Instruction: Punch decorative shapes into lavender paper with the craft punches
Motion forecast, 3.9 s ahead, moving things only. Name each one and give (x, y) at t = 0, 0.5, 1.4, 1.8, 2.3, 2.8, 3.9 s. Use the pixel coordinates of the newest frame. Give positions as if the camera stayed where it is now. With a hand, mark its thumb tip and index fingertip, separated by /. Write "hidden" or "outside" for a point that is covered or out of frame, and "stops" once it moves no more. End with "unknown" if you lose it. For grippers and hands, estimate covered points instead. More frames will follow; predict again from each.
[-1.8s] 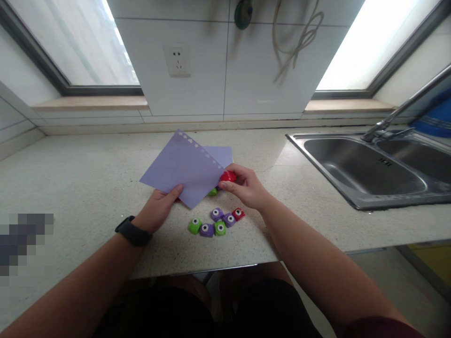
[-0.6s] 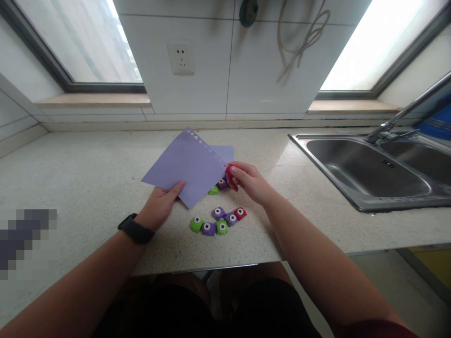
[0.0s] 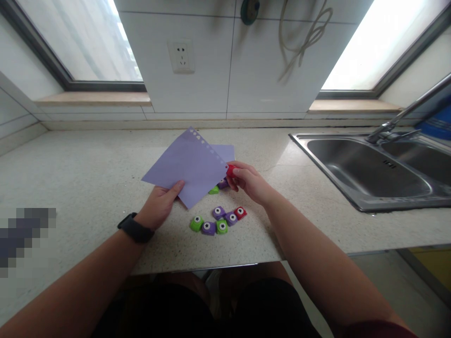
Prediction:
left hand: (184, 179)/(186, 175) (184, 180)/(186, 175) (184, 181)/(186, 176) (183, 180)/(185, 175) (183, 180)/(185, 176) (183, 179)/(184, 175) (189, 186)/(181, 205)

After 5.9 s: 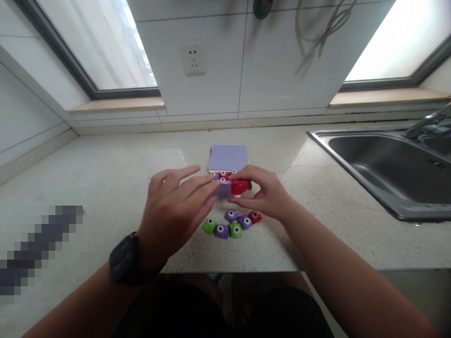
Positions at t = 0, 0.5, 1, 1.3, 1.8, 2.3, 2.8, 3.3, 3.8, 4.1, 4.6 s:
lavender paper sheet with punched edge: (217, 190) (204, 194) (208, 192) (209, 194) (215, 191) (217, 191) (217, 191) (218, 192) (217, 194) (217, 195) (215, 197)
red craft punch: (239, 188) (233, 200) (235, 202) (237, 204) (235, 201) (233, 199) (232, 200) (233, 203) (234, 207) stops
left hand: (209, 196)/(219, 182) (211, 202)/(218, 202) (209, 204)/(219, 207) (212, 205)/(219, 205) (213, 207)/(223, 203) (212, 207)/(221, 204) (212, 207)/(222, 206) (213, 207)/(223, 207) (215, 208)/(224, 211) stops
right hand: (229, 201)/(230, 182) (228, 206)/(224, 194) (231, 207)/(224, 197) (229, 215)/(225, 195) (228, 217)/(227, 196) (226, 218)/(224, 191) (227, 217)/(225, 195) (227, 219)/(227, 201) (226, 220)/(228, 206) (226, 223)/(229, 208) (227, 224)/(226, 208)

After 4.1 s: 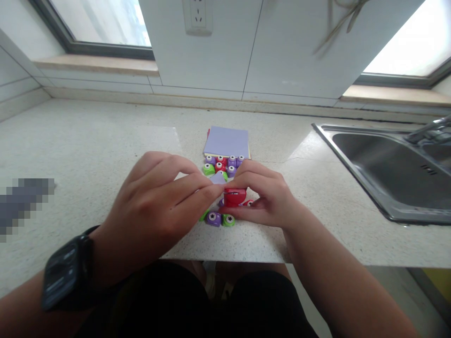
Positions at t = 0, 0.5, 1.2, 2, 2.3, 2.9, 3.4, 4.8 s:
lavender paper sheet with punched edge: (215, 179) (212, 181) (212, 177) (210, 193) (213, 191) (208, 191) (206, 196) (181, 207)
red craft punch: (235, 197) (233, 198) (231, 195) (235, 187) (235, 181) (231, 183) (229, 186) (236, 184)
left hand: (212, 198)/(224, 198) (210, 196)/(220, 200) (207, 194)/(219, 196) (207, 192)/(213, 196) (206, 187)/(208, 187) (204, 183)/(207, 183) (205, 183)/(207, 186) (199, 166)/(199, 167)
right hand: (222, 212)/(227, 196) (223, 214)/(224, 196) (221, 216)/(220, 189) (226, 211)/(223, 180) (231, 201)/(224, 169) (228, 202)/(224, 175) (227, 206)/(226, 180) (231, 192)/(238, 184)

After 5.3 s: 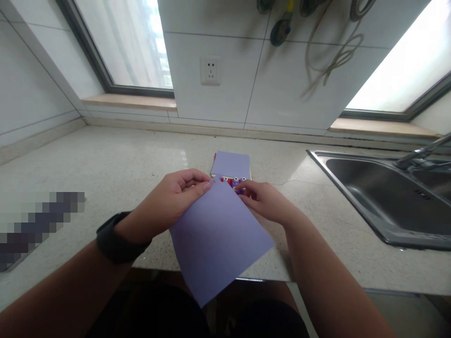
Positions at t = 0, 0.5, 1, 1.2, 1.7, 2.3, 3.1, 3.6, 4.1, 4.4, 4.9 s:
lavender paper sheet with punched edge: (217, 239) (221, 238) (220, 243) (220, 242) (222, 233) (213, 188) (189, 169) (189, 171) (190, 171) (192, 173) (195, 175)
left hand: (214, 184)/(213, 187) (224, 201)/(224, 203) (225, 204)/(224, 206) (225, 205)/(224, 206) (219, 197)/(218, 195) (202, 184)/(205, 179) (180, 171)/(180, 167) (180, 172)/(179, 168) (183, 172)/(182, 168) (184, 173)/(184, 169) (185, 174)/(186, 170)
right hand: (239, 197)/(237, 194) (234, 198)/(236, 204) (231, 201)/(235, 205) (234, 198)/(236, 203) (239, 192)/(240, 196) (262, 167)/(257, 169) (242, 208)/(238, 197) (239, 199)/(238, 197) (232, 220)/(229, 214) (233, 223)/(229, 218) (232, 221)/(223, 216)

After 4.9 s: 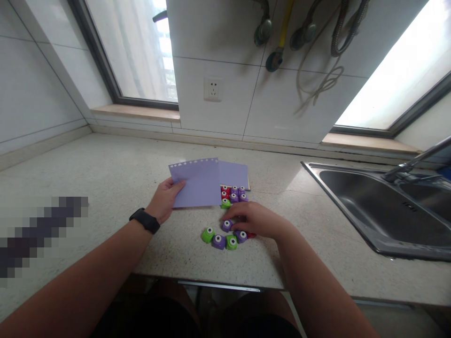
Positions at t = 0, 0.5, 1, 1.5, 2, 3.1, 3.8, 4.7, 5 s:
lavender paper sheet with punched edge: (196, 183) (197, 185) (201, 191) (204, 197) (204, 199) (206, 199) (207, 198) (208, 199) (207, 202)
purple craft punch: (227, 225) (244, 193) (248, 183) (241, 188) (239, 191) stops
left hand: (188, 181)/(188, 178) (189, 183)/(189, 180) (191, 186)/(193, 182) (195, 190)/(195, 186) (195, 191)/(195, 187) (197, 193)/(198, 188) stops
right hand: (231, 229)/(223, 223) (241, 200)/(246, 192) (251, 188)/(255, 183) (239, 194)/(243, 184) (237, 196)/(241, 187) (235, 199)/(238, 188) (239, 189)/(238, 189) (234, 193)/(235, 189) (234, 196)/(233, 188)

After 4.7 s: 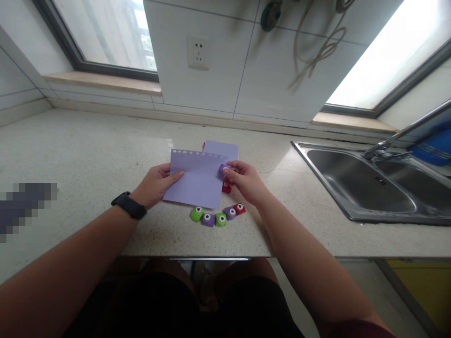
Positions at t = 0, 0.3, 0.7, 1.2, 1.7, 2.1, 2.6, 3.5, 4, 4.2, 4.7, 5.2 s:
purple craft punch: (225, 171) (226, 171) (226, 171) (226, 172) (227, 172) (228, 173) (230, 178) (231, 180) (230, 184) (231, 179) (231, 176) (242, 163)
right hand: (223, 171)/(224, 167) (223, 175)/(223, 167) (223, 175)/(223, 166) (222, 177)/(224, 167) (222, 180)/(222, 168) (222, 181)/(224, 170) (221, 184)/(230, 178) (225, 186)/(226, 175) (225, 188)/(224, 178) (226, 186)/(223, 173) (225, 183)/(224, 168) (235, 171)/(239, 154)

